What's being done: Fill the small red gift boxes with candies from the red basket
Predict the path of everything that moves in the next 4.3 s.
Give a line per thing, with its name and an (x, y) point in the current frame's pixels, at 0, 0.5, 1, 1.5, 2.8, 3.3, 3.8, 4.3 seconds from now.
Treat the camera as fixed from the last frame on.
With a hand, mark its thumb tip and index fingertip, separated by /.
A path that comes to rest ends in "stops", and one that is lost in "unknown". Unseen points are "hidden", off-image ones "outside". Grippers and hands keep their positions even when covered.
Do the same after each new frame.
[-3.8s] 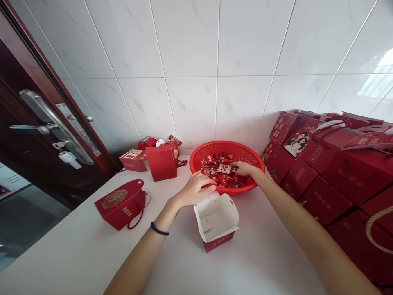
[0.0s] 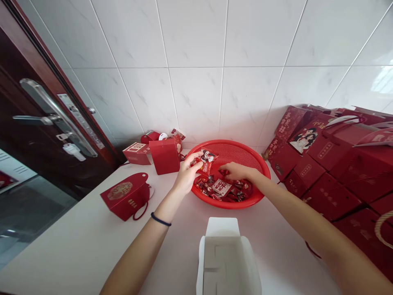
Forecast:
small red gift box with white flaps: (226, 262) (226, 262) (226, 262) (226, 262) (226, 262) (226, 262) (235, 258) (233, 249)
red LOVE candy packet: (206, 160) (207, 160) (208, 160) (209, 162) (210, 162) (210, 162) (214, 165) (220, 169)
small red candy packets: hidden hidden hidden (230, 176) (231, 170) (228, 236) (237, 229) (231, 239)
left hand: (205, 163)/(204, 154) (209, 165)/(204, 154) (209, 165)/(206, 154) (210, 167)/(208, 156) (211, 168)/(209, 157) (210, 166)/(209, 154) (214, 170)/(214, 157) (218, 175)/(219, 163)
right hand: (227, 178)/(219, 177) (223, 163)/(226, 164) (225, 179)/(227, 180) (232, 181)/(229, 182) (229, 166)/(229, 163) (225, 227)/(220, 234) (237, 219)/(234, 230) (231, 224)/(228, 232)

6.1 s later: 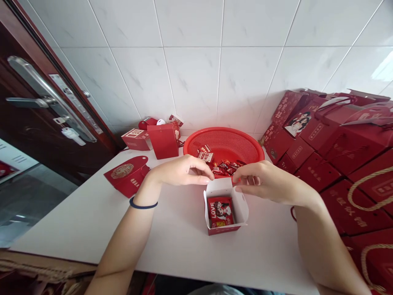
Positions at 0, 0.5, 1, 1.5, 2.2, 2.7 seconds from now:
small red gift box with white flaps: (224, 210) (223, 212) (224, 215) (221, 221) (233, 217) (241, 212)
left hand: (211, 182)/(214, 183) (209, 221)/(217, 206) (218, 207)/(219, 198) (218, 212)/(222, 198) (229, 205)/(228, 207) (237, 208)/(232, 205)
right hand: (236, 187)/(236, 188) (238, 208)/(243, 198) (239, 201)/(236, 185) (229, 218)/(227, 215) (242, 210)/(233, 200) (252, 217)/(242, 198)

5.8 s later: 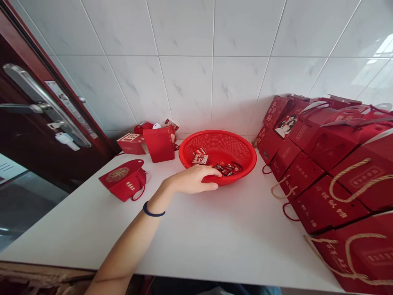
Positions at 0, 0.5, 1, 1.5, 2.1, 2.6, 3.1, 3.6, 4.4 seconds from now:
red gift box with cord handles and gold emblem: (124, 180) (124, 180) (132, 182) (193, 191) (202, 202) (204, 207) (202, 207) (206, 204) (216, 195)
left hand: (218, 186)/(222, 178) (156, 151)/(153, 144) (152, 167)/(152, 159) (184, 190)/(204, 170) (195, 196)/(214, 183) (210, 185)/(207, 190) (181, 205)/(194, 185) (192, 201)/(196, 184) (204, 186)/(187, 185)

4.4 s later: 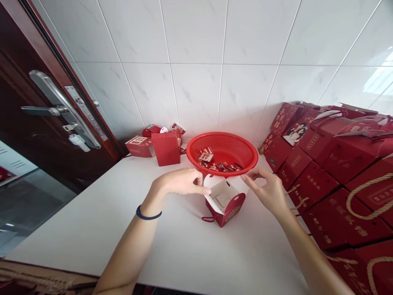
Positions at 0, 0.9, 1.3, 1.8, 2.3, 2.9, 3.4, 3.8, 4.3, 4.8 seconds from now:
handful of red wrapped candies: hidden hidden hidden (228, 148) (230, 143) (236, 143) (231, 148) (233, 152) (235, 150) (235, 150)
left hand: (212, 193)/(195, 191) (213, 179)/(217, 168) (213, 180)/(216, 169) (223, 158)/(224, 155) (225, 152)/(226, 150) (225, 151)/(220, 153) (227, 152)/(221, 155) (228, 170)/(221, 169) (221, 167)/(215, 166) (221, 167)/(216, 165)
right hand: (242, 175)/(247, 179) (229, 149)/(229, 151) (226, 155)/(226, 156) (226, 152)/(226, 150) (230, 142)/(234, 148) (238, 142)/(241, 147) (230, 143)/(240, 152) (228, 148)/(232, 150) (232, 145)/(235, 145) (232, 144)/(236, 146)

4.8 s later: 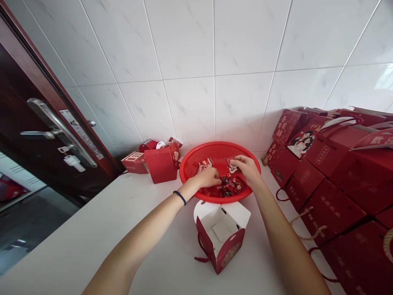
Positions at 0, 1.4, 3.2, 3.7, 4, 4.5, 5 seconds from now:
handful of red wrapped candies: (233, 166) (234, 169) (236, 164) stops
left hand: (219, 185)/(213, 183) (227, 174)/(232, 162) (205, 178)/(205, 174) (205, 171)/(204, 172) (211, 169)/(215, 168) (215, 176)/(222, 174) (227, 179)/(225, 175)
right hand: (228, 160)/(233, 161) (226, 162)/(228, 162) (232, 157)/(232, 156) (235, 155)/(235, 156) stops

